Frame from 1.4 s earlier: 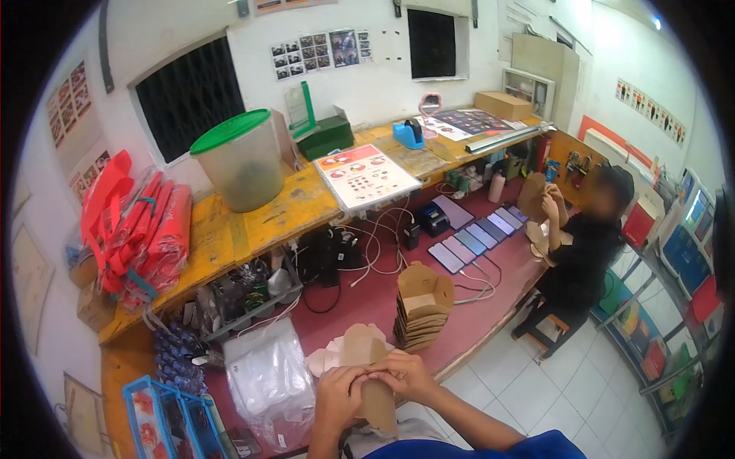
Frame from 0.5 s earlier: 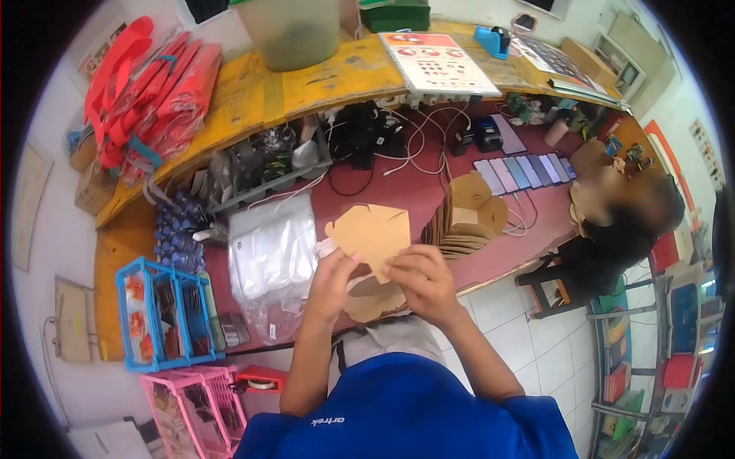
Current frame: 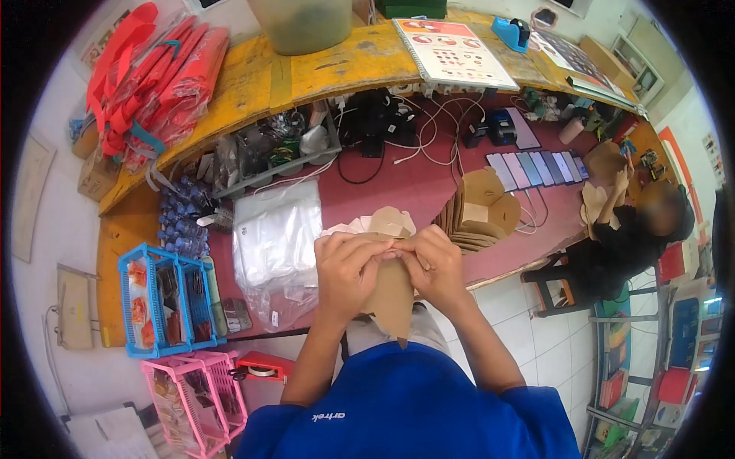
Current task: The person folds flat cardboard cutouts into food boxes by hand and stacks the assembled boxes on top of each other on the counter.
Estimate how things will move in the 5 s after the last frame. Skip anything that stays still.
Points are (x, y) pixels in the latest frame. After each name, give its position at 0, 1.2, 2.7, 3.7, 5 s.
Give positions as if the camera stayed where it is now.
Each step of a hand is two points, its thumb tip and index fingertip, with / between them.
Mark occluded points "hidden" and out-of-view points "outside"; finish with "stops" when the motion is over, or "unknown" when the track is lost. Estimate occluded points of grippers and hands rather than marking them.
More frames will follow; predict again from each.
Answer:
brown cardboard food box: (390, 281) (363, 233) (363, 252) (359, 227) (376, 219)
left hand: (384, 255)/(389, 243) (346, 235)/(360, 226) (346, 251)/(363, 246) (366, 250)/(362, 226) (393, 249)/(395, 230)
right hand: (399, 253)/(399, 245) (396, 264)/(392, 260) (384, 258)/(386, 255) (390, 250)/(394, 244) (419, 236)/(418, 232)

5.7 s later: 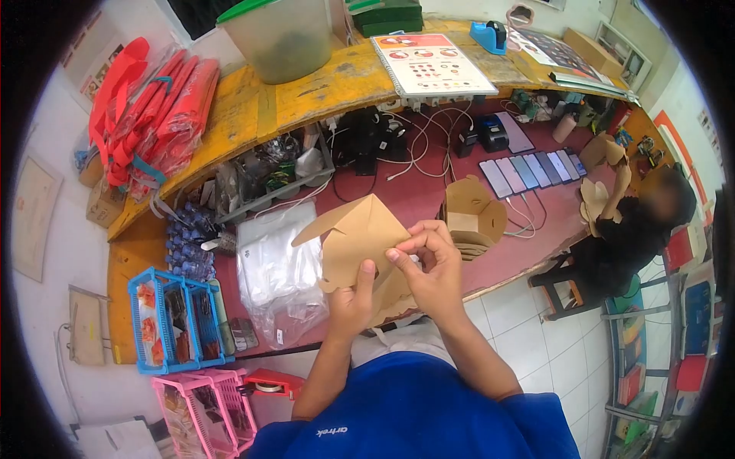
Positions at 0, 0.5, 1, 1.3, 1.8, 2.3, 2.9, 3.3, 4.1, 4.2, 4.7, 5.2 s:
brown cardboard food box: (361, 239) (363, 242) (351, 243) (372, 230) (398, 223) (347, 226) (387, 231) (392, 241) (427, 263) (436, 267) (451, 272) (452, 284)
left hand: (366, 261)/(367, 243) (364, 257)/(366, 240) (352, 274)/(353, 267) (363, 290)/(369, 283) (368, 269)/(372, 231) (350, 233)/(351, 206) (389, 243)/(385, 222) (388, 240)/(379, 213) (412, 247)/(409, 248) (425, 252)/(423, 254) (436, 265)/(437, 264) (434, 278)/(435, 279)
right hand: (388, 255)/(394, 250) (386, 248)/(397, 223) (393, 253)/(393, 227) (407, 193)/(397, 186) (425, 195)/(418, 185) (380, 238)/(369, 213) (393, 233)/(389, 197) (396, 227)/(393, 215) (429, 250)/(430, 246) (439, 253)/(441, 249) (458, 268)/(457, 263) (459, 280)/(457, 272)

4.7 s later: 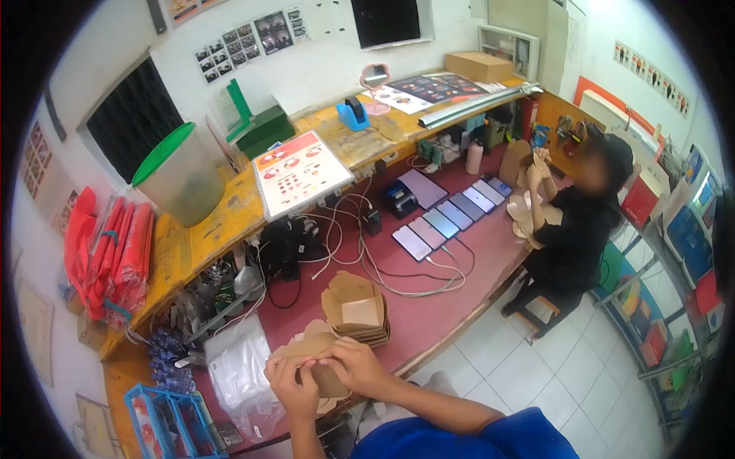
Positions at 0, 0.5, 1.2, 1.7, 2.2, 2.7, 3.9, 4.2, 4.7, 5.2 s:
brown cardboard food box: (322, 365) (323, 375) (309, 361) (286, 344) (263, 350) (259, 342) (263, 339) (274, 341) stops
left hand: (309, 362)/(308, 360) (307, 372)/(306, 373) (279, 360)/(277, 354) (273, 356)/(282, 345) (266, 365)/(263, 346) (270, 358)/(264, 339) (277, 355)/(273, 342) (287, 357)/(286, 345) (284, 352)/(281, 340) (294, 355)/(291, 342)
right hand: (324, 361)/(324, 357) (325, 371)/(323, 365) (330, 362)/(320, 360) (316, 370)/(306, 367) (297, 372)/(296, 365) (294, 351)/(298, 348) (293, 353)/(300, 349) (302, 352)/(307, 349) (307, 344)/(308, 339) (306, 340)/(308, 336)

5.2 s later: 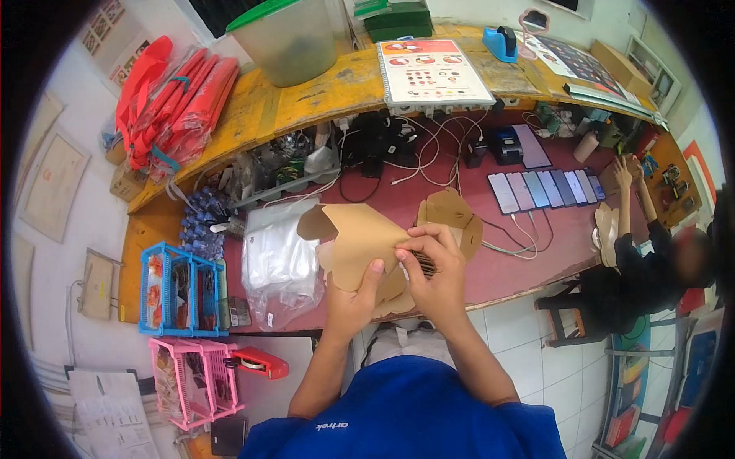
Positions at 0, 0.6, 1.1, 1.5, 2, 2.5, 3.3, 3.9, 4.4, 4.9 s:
brown cardboard food box: (358, 241) (359, 240) (374, 282) (373, 280) (384, 268) (375, 269) (382, 283) (364, 281) (374, 292) (372, 288)
left hand: (377, 263)/(378, 246) (363, 264)/(361, 246) (361, 307)/(365, 299) (345, 294)/(345, 259) (373, 267)/(373, 261) (357, 266)/(353, 253) (351, 253)/(354, 250) (349, 275)/(350, 254) (368, 288)/(376, 273) (366, 286)/(375, 270)
right hand: (401, 251)/(406, 247) (386, 272)/(395, 257) (409, 270)/(387, 231) (399, 275)/(405, 267) (391, 272)/(395, 244) (375, 266)/(372, 256) (381, 261)/(377, 256) (393, 253)/(394, 241) (413, 291)/(393, 270) (411, 292)/(391, 273)

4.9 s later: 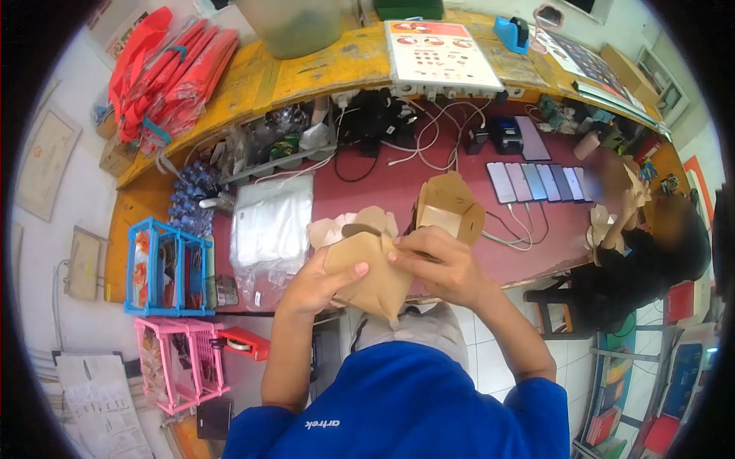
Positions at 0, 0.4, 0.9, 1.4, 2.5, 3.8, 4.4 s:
brown cardboard food box: (370, 270) (369, 269) (372, 277) (379, 268) (352, 244) (437, 240) (486, 181)
left hand: (364, 268)/(373, 251) (366, 269)/(370, 242) (368, 287)/(373, 273) (378, 281)/(379, 268) (384, 269)/(380, 253) (414, 290)/(395, 189) (451, 224)/(454, 137)
right hand: (410, 276)/(391, 255) (408, 285)/(386, 265) (392, 276)/(391, 266) (390, 284)/(396, 276) (395, 262)/(400, 255) (450, 302)/(474, 212) (490, 226)/(508, 167)

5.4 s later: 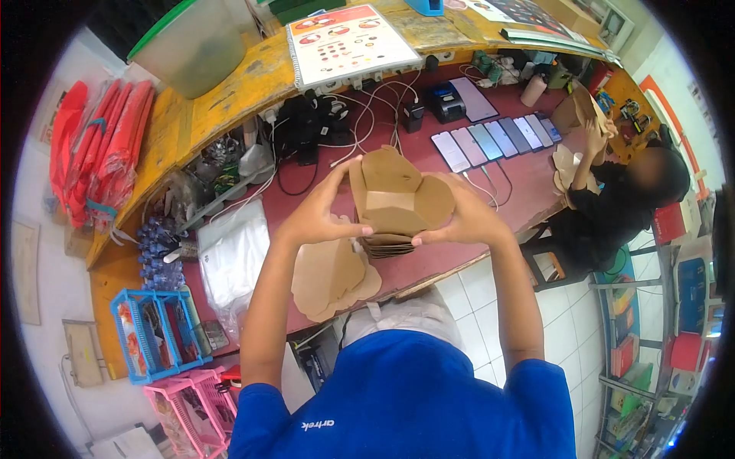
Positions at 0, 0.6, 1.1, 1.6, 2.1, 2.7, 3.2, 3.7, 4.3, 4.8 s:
brown cardboard food box: (396, 195) (394, 197) (394, 201) (388, 202) (394, 210) (400, 199) (394, 196) (392, 199) stops
left hand: (370, 232)/(358, 159) (376, 235)/(360, 166) (375, 242)/(358, 174) (378, 216)/(354, 186) (378, 231)/(349, 188) (365, 217)/(371, 205) (373, 214)/(366, 198) (387, 178)/(387, 146) (369, 180)/(369, 175) (370, 176)/(377, 164)
right hand: (418, 244)/(419, 179) (418, 234)/(420, 174) (422, 246)/(415, 175) (424, 244)/(405, 178) (442, 220)/(427, 167) (399, 251)/(425, 193) (395, 254)/(420, 194) stops

